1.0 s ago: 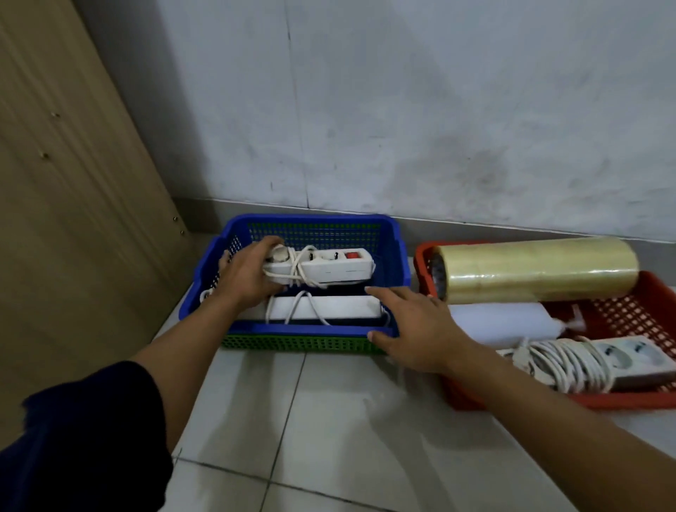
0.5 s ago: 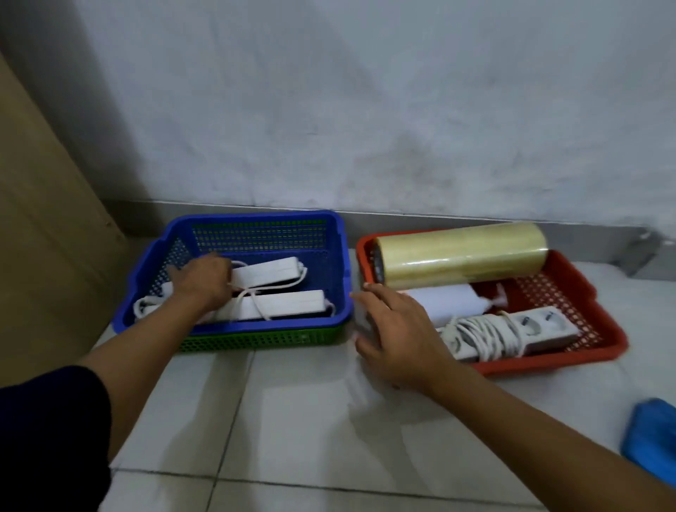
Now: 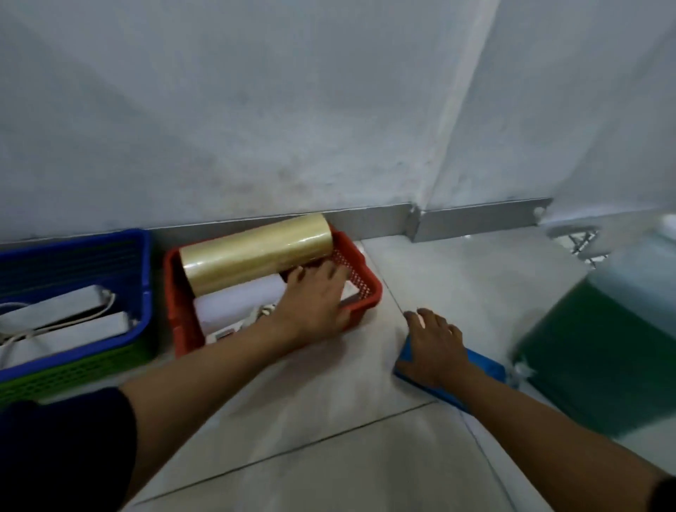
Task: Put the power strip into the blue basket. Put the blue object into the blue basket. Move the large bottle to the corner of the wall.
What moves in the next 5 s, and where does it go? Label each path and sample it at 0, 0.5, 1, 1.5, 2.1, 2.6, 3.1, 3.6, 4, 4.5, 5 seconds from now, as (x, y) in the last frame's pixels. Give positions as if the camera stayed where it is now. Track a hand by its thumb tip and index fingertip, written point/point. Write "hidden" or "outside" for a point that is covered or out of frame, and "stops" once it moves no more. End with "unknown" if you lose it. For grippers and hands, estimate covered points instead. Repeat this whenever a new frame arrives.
blue plastic bottle: (452, 372) (449, 369) (438, 308) (205, 246) outside (16, 286) (32, 293) stops
large jug of green liquid: (607, 338) (607, 338) (607, 338) (607, 338) (607, 338) (607, 338) (607, 338) (607, 338) (631, 345) (624, 344) (490, 257)
left hand: (354, 306)/(348, 274) (390, 354)/(392, 324) (391, 317)/(370, 315) (172, 213)/(178, 231) outside outside (105, 250)/(98, 251) (578, 248)/(566, 239) outside (666, 192)/(613, 212) (492, 155)/(469, 163)
right hand: (392, 360)/(405, 308) (439, 403)/(443, 333) (421, 343)/(436, 272) (224, 297)/(221, 200) (19, 318)/(14, 246) (75, 291)/(60, 270) (163, 306)/(160, 268) (607, 227)/(629, 192) outside (671, 265)/outside (513, 176)/(519, 187)

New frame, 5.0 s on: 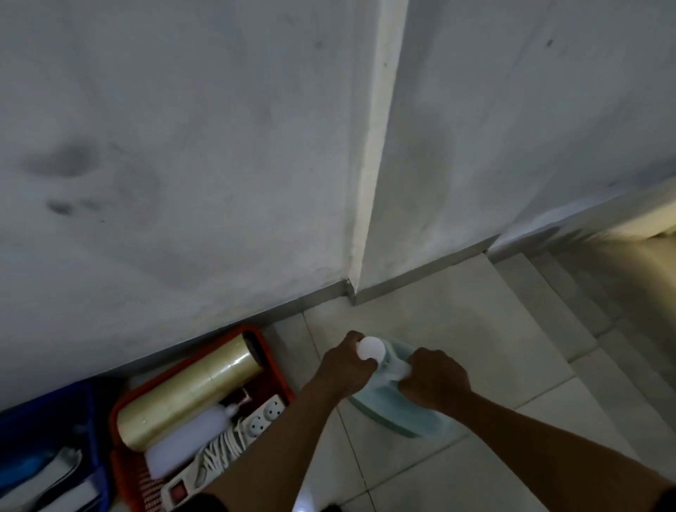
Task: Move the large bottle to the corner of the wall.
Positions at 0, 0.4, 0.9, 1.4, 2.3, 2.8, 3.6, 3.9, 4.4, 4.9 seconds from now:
large jug of green liquid: (396, 393) (341, 336) (340, 345) (335, 341) (316, 330) (266, 378) stops
blue basket nested in green basket: (51, 452) (51, 452) (51, 452) (51, 452) (51, 452) (51, 452) (51, 452) (31, 469) (47, 452) (41, 452)
left hand: (374, 358)/(363, 337) (322, 317)/(304, 296) (323, 314)/(306, 298) (336, 353)/(296, 306) (284, 375)/(267, 331) (225, 498)/(216, 470) (136, 502)/(118, 479) outside outside outside
right hand: (395, 374)/(410, 363) (333, 321)/(344, 309) (329, 320)/(343, 303) (332, 345)/(368, 299) (315, 325)/(333, 297) (262, 469)/(275, 442) (165, 493)/(179, 462) outside/(68, 503) outside/(101, 501) outside/(90, 502)

